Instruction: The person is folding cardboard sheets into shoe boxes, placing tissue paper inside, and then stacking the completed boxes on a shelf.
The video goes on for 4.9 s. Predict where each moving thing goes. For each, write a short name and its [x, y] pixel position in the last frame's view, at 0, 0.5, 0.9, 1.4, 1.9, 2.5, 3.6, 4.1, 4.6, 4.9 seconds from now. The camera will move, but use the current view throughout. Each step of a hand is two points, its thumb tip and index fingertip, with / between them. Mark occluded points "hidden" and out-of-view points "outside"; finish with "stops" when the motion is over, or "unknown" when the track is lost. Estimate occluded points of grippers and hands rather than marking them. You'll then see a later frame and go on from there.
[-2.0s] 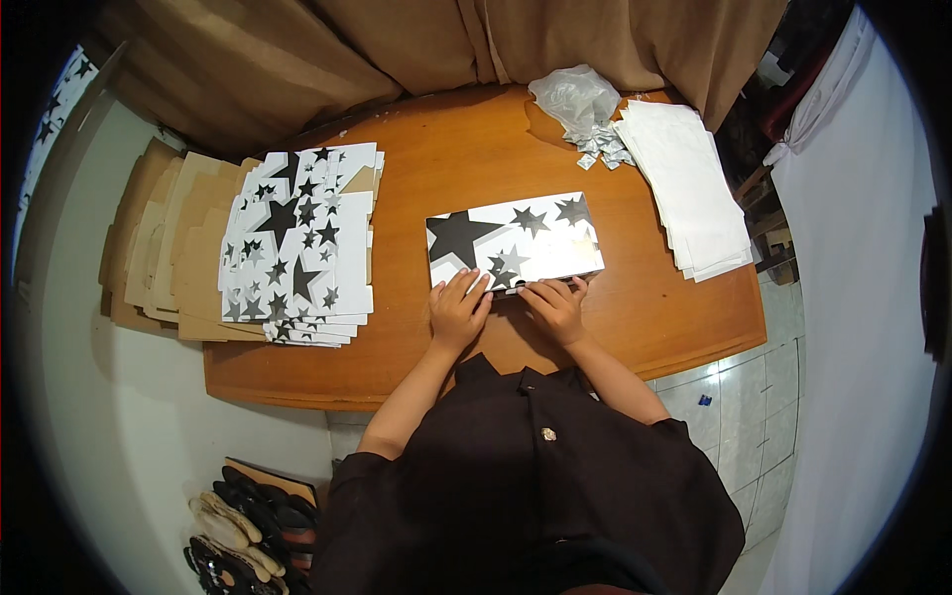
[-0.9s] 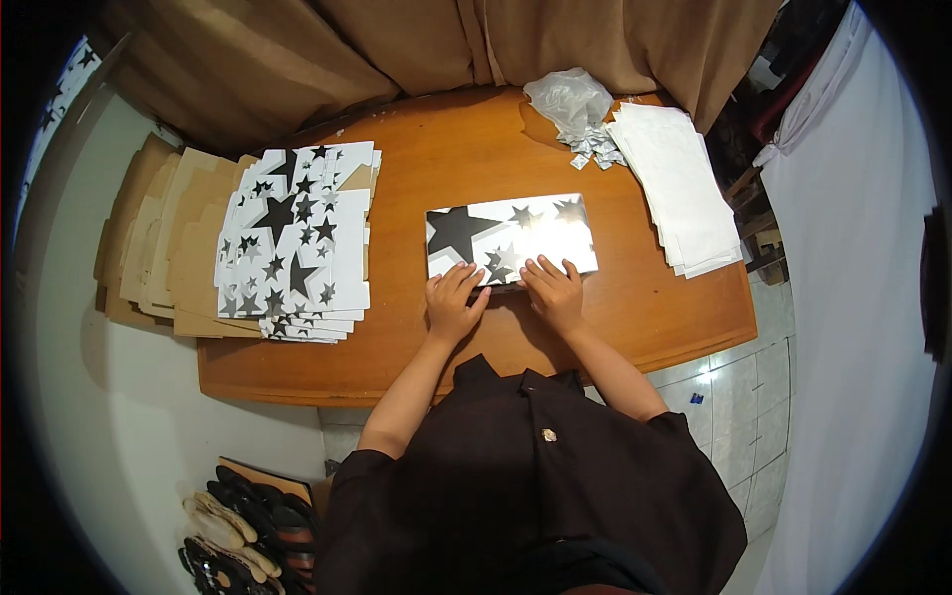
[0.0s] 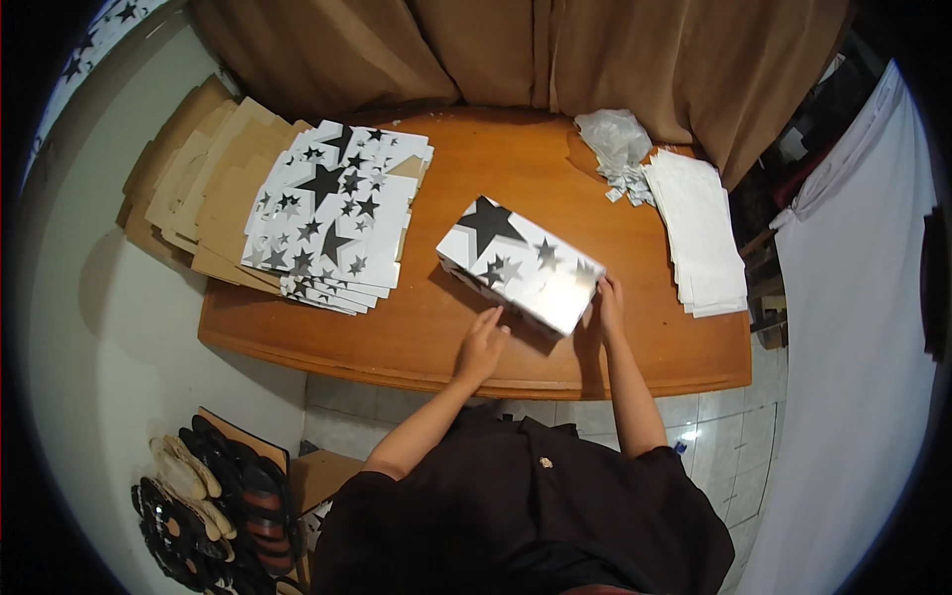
assembled star-patterned shoe box: [521, 266] [463, 317] [274, 429] outside hidden hidden hidden hidden hidden hidden
left hand: [505, 331]/[498, 312] [453, 378]/[423, 343] [318, 522]/[270, 486] outside unknown
right hand: [604, 280]/[598, 275] [523, 377]/[533, 357] [390, 491]/[383, 442] outside unknown

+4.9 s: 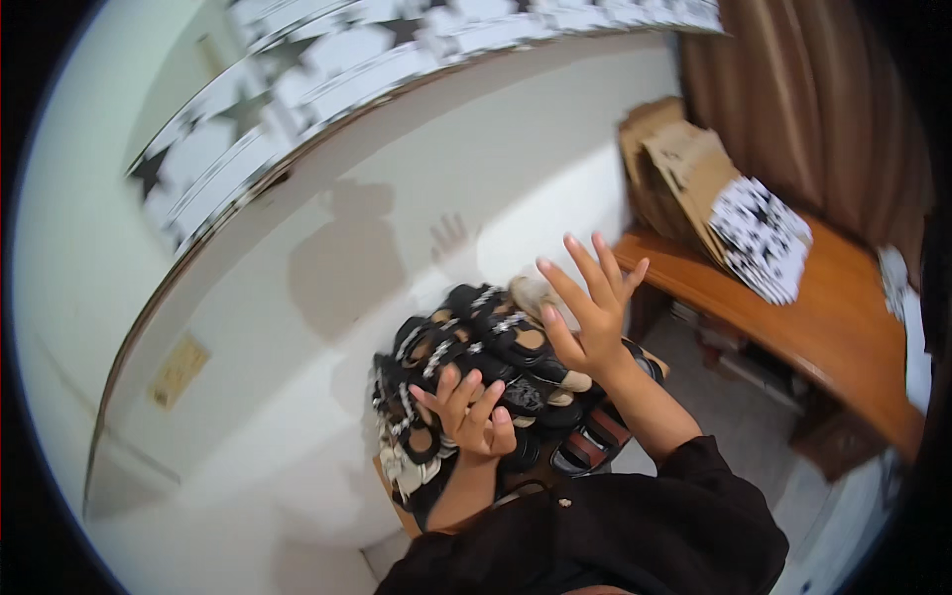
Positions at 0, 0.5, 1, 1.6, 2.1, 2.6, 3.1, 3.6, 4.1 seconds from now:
foldable star-patterned cardboard shoe box: [762, 234] [762, 234] [762, 234] [760, 233] [759, 243] [773, 227] [825, 247] [833, 241] [829, 271]
left hand: [500, 411]/[496, 383] [672, 366]/[671, 339] [784, 348]/[791, 323] [770, 316]/[775, 291] [768, 316]/[775, 306] [783, 282]/[788, 277] [788, 210]/[786, 207] [780, 208]/[778, 208] [792, 215]/[791, 216]
right hand: [547, 310]/[539, 268] [741, 343]/[751, 322] [803, 353]/[808, 341] [798, 330]/[809, 321] [785, 331]/[801, 325] [785, 328]/[801, 325] [829, 296]/[834, 299] [892, 319]/[887, 317] [880, 316]/[863, 310]

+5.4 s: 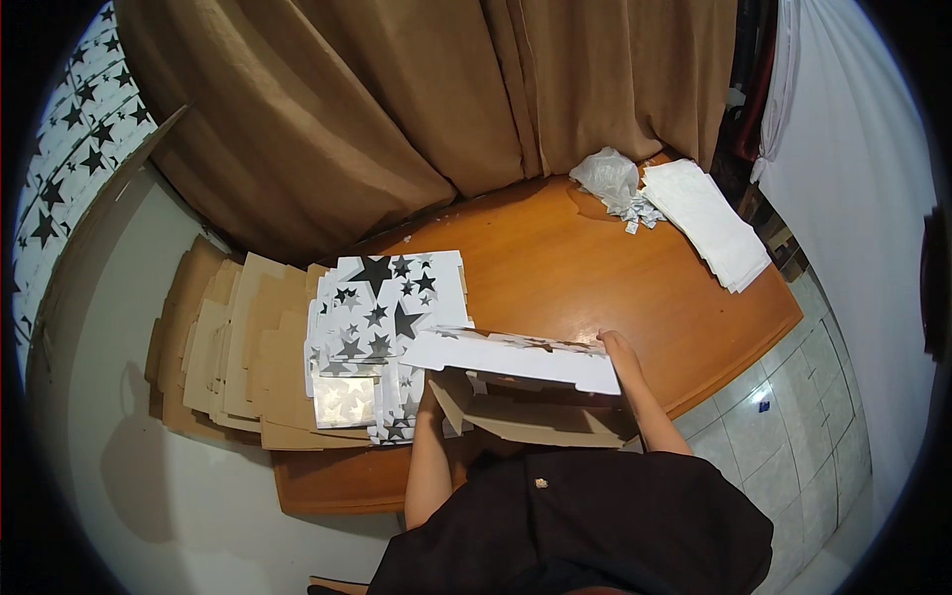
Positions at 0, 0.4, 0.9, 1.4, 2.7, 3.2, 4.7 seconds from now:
foldable star-patterned cardboard shoe box: [524, 384] [557, 374] [541, 376] [547, 389] [570, 364] [577, 366] [564, 375]
left hand: [428, 347]/[456, 349] [437, 338]/[472, 345] [463, 366]/[468, 369] [461, 333]/[472, 339] [527, 358]/[498, 321] [554, 346]/[543, 299] [539, 371]/[520, 371]
right hand: [605, 334]/[597, 342] [628, 297]/[617, 313] [617, 317]/[609, 310] [622, 317]/[609, 332] [635, 351]/[639, 322] [656, 349]/[643, 324] [666, 367]/[665, 345]

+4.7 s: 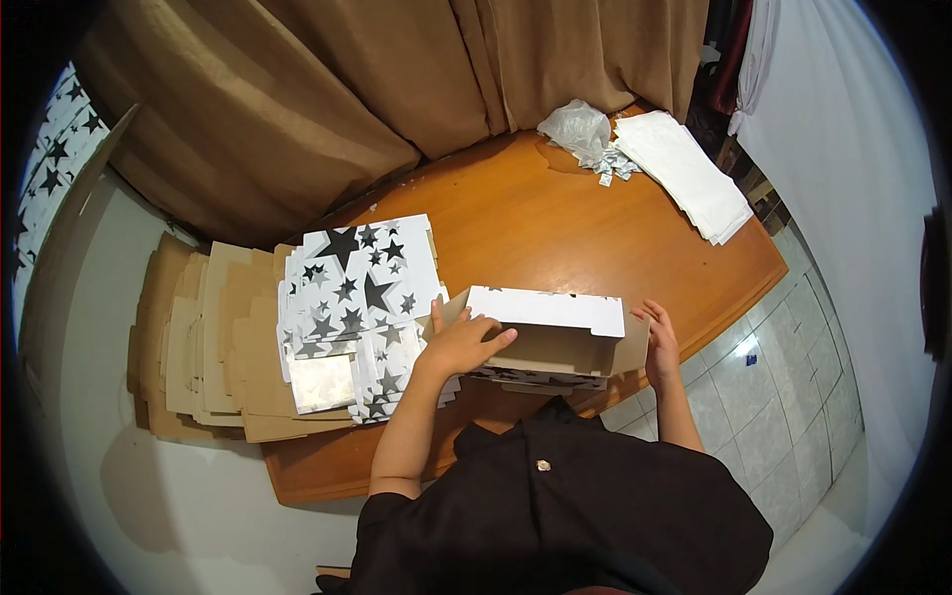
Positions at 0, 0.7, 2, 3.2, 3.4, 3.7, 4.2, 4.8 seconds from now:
foldable star-patterned cardboard shoe box: [543, 336] [534, 327] [536, 319] [540, 330] [545, 331] [549, 330] [548, 225] [615, 273]
left hand: [515, 334]/[497, 335] [506, 332]/[489, 305] [488, 337]/[460, 297] [486, 347]/[468, 314] [463, 335]/[450, 321] [463, 354]/[456, 344] [516, 293]/[484, 270] [585, 307]/[571, 261]
right hand: [649, 323]/[648, 300] [597, 314]/[593, 309] [592, 355]/[605, 303] [555, 376]/[552, 356] [554, 373]/[551, 353] [561, 356]/[562, 331] [566, 327]/[559, 296] [681, 311]/[671, 279]

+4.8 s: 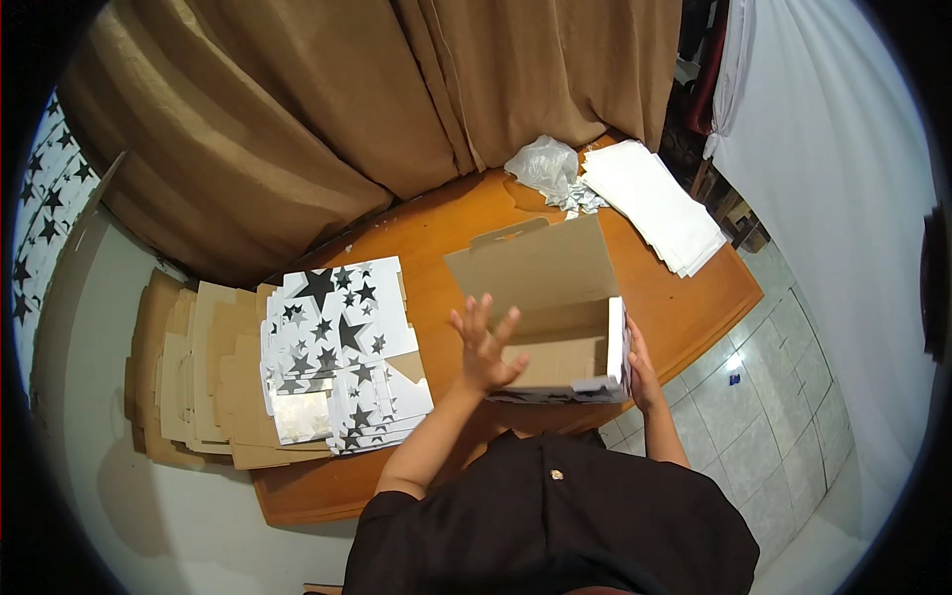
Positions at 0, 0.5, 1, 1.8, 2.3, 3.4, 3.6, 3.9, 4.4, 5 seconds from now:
foldable star-patterned cardboard shoe box: [547, 330] [553, 338] [536, 324] [535, 306] [536, 294] [542, 267] stops
white tissue paper sheet: [654, 204] [654, 204] [654, 204] [654, 204] [653, 201] [625, 253] [571, 267] [542, 282] [508, 283] [505, 209]
left hand: [533, 354]/[516, 312] [508, 331]/[498, 308] [502, 405]/[483, 376] [500, 378]/[498, 369] [505, 373]/[500, 363] [527, 323]/[510, 311] [534, 291]/[531, 297] [509, 308]/[496, 323] [484, 281]/[439, 254] [583, 260]/[553, 206]
right hand: [632, 352]/[628, 318] [611, 355]/[617, 336] [607, 348]/[619, 324] [596, 357]/[599, 339] [680, 269]/[680, 263] [609, 304]/[605, 292] [570, 350]/[562, 338] [566, 370]/[554, 334] [540, 358]/[531, 314] [559, 305]/[579, 251]

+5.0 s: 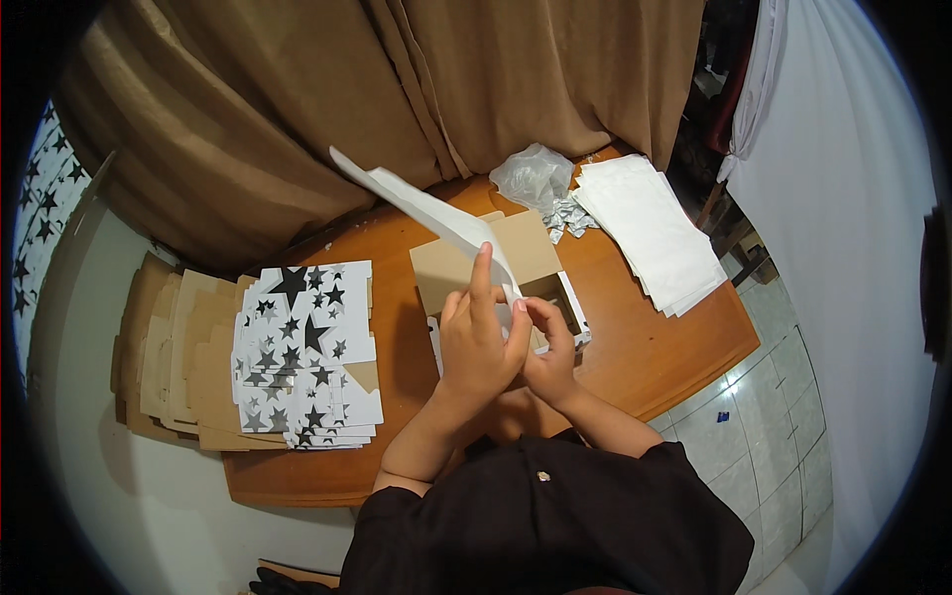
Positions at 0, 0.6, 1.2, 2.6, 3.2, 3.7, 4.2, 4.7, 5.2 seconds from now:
white tissue paper sheet: [454, 235] [489, 270] [496, 316] [512, 339] [489, 312] [501, 307] [508, 315] [501, 308] [509, 315]
left hand: [519, 309]/[482, 246] [513, 288]/[497, 228] [499, 391]/[508, 366] [443, 335]/[441, 332] [444, 281]/[438, 279] [508, 328]/[518, 330] [529, 377]/[539, 349] [511, 367]/[512, 368] [513, 338]/[533, 313]
right hand: [495, 349]/[528, 291] [544, 315]/[533, 289] [570, 329]/[569, 322] [574, 328]/[576, 323] [522, 358]/[516, 342] [526, 358]/[525, 354] [549, 363]/[538, 359] [565, 251]/[563, 239] [571, 275]/[570, 266]

